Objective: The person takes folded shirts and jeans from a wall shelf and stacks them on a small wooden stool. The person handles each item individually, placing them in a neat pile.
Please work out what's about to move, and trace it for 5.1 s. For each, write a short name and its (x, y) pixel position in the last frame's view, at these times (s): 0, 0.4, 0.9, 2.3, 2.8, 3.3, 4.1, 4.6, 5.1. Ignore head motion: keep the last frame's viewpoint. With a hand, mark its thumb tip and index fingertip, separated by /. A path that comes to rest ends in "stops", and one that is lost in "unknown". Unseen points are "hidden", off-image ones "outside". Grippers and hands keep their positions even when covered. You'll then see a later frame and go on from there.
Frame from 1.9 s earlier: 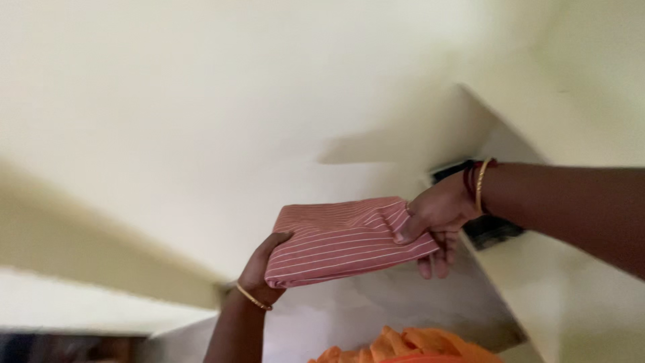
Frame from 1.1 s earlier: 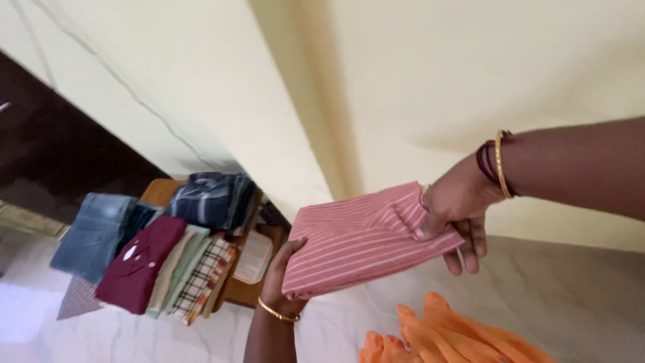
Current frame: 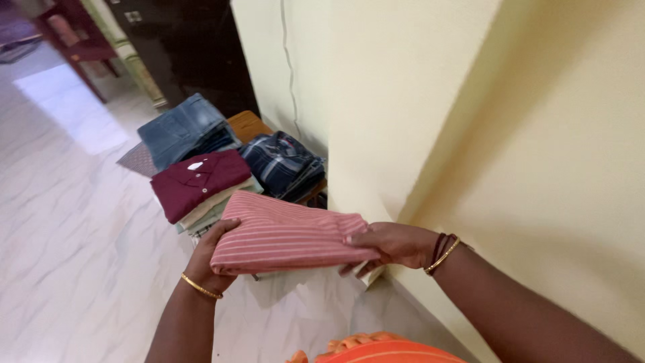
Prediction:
pink striped folded shirt: (287, 236) (283, 233) (255, 204) (278, 192) (274, 183) (294, 160) (294, 160) (294, 160) hidden
left hand: (232, 219)/(252, 221) (229, 229)/(242, 232) (193, 191)/(207, 196) (239, 160)/(240, 152) (241, 146)/(245, 142) (239, 124)/(245, 124) (315, 133)/(326, 135) (456, 274)/(469, 280) outside
right hand: (348, 236)/(337, 249) (337, 206)/(327, 215) (289, 168)/(278, 180) (289, 185)/(290, 191) (294, 178)/(301, 181) (290, 150)/(285, 152) (375, 230)/(367, 225) outside outside

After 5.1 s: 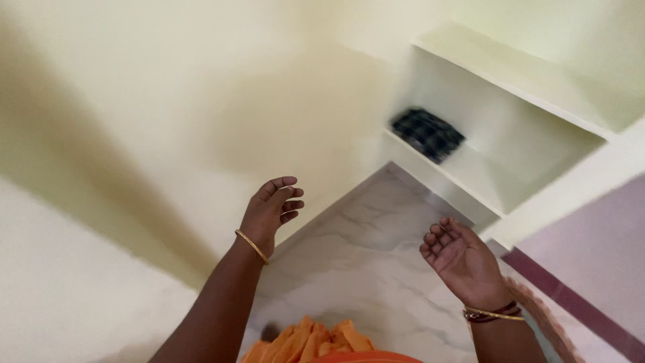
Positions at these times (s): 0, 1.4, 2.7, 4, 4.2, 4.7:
navy and green plaid folded shirt: (427, 134) (427, 134) (427, 134) (406, 109) (393, 111) (376, 105)
left hand: (288, 190)/(294, 184) (356, 123)/(360, 122) (375, 140)/(367, 146) (351, 122)/(360, 139) (348, 98)/(364, 101) (332, 86)/(341, 87)
right hand: (454, 220)/(448, 224) (455, 180)/(447, 179) (424, 162)/(423, 171) (432, 112)/(425, 114) (431, 110)/(425, 110) (431, 117)/(417, 114)

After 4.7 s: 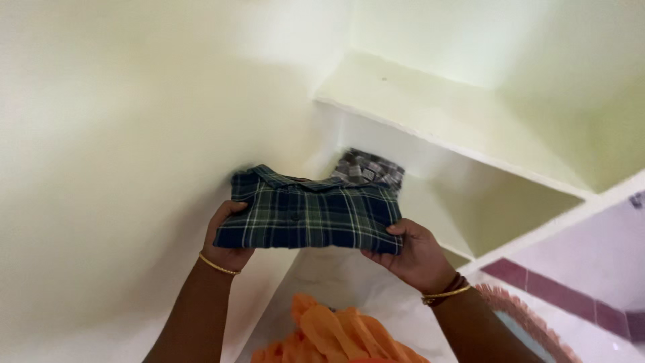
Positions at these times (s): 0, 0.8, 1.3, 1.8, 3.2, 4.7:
navy and green plaid folded shirt: (312, 214) (288, 250) outside outside outside outside
left hand: (242, 201)/(256, 199) (184, 274)/(216, 259) outside outside unknown
right hand: (392, 226)/(371, 216) (374, 189)/(350, 199) (229, 280)/(221, 297) outside outside outside

